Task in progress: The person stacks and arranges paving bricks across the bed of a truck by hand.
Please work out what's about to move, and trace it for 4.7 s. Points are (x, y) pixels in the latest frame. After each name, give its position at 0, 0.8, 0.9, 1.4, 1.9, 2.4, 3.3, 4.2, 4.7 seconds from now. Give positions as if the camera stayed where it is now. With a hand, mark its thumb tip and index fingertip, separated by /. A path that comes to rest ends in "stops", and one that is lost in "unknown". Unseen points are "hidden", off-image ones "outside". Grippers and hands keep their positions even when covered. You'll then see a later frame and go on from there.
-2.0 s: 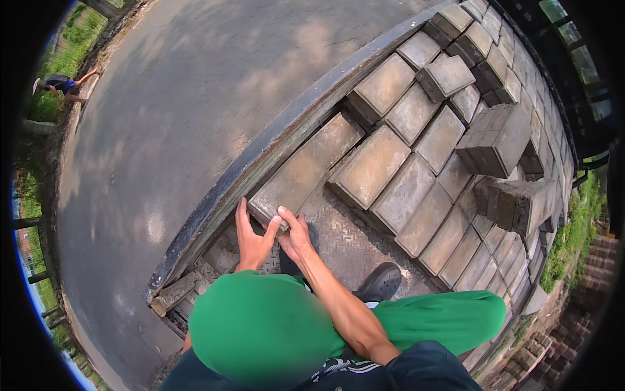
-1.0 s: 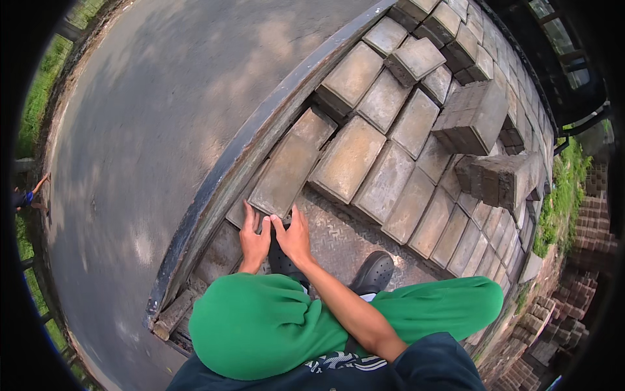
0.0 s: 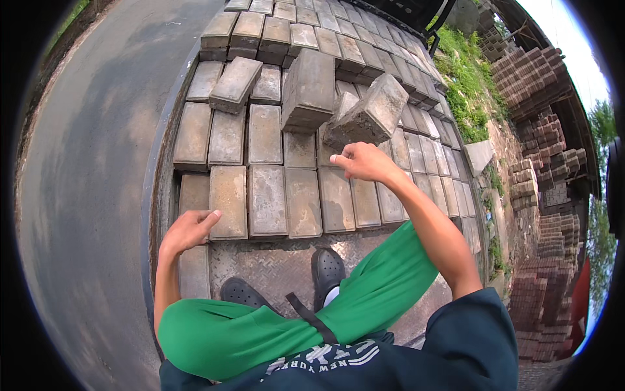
speckled gray paving brick: (381, 108) (376, 106) (376, 107) (376, 105) (297, 126) (186, 218) (197, 200) stops
left hand: (224, 216)/(214, 219) (381, 111)/(344, 118) (379, 112)/(345, 122) (375, 112)/(334, 113) (281, 141)/(265, 148) (174, 236)/(175, 237) (176, 216)/(182, 230) (239, 126)/(223, 94) (238, 88)/(218, 82)
right hand: (335, 160)/(348, 169) (393, 90)/(398, 99) (395, 87)/(393, 97) (405, 81)/(385, 89) (324, 75)/(329, 83) (186, 177)/(208, 165) (301, 87)/(305, 86) (295, 116)/(304, 100) (240, 91)/(263, 90)

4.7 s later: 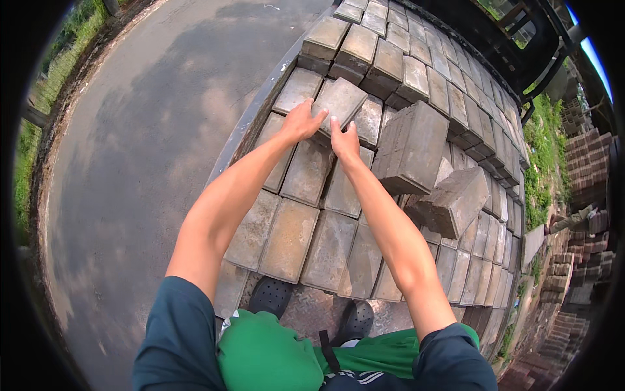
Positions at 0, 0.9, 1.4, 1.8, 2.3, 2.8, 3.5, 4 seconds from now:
light gray paving brick: (338, 105) (327, 105) (324, 105) (301, 95) (300, 82) stops
dark gray paving brick: (422, 146) (422, 146) (422, 146) (422, 146) (422, 146) (422, 146) (426, 145) (344, 134)
left hand: (330, 115)/(308, 99) (294, 140)/(295, 107) (282, 141)/(275, 101) (281, 129)/(267, 96) (283, 111)/(277, 88) (283, 109)/(276, 83) (292, 112)/(280, 84) (288, 113)/(276, 87)
right hand: (332, 120)/(355, 123) (301, 126)/(350, 115) (301, 121)/(339, 104) (289, 105)/(325, 98) (289, 111)/(326, 93) (345, 129)/(381, 113) (411, 156)/(451, 149) (338, 142)/(374, 131)

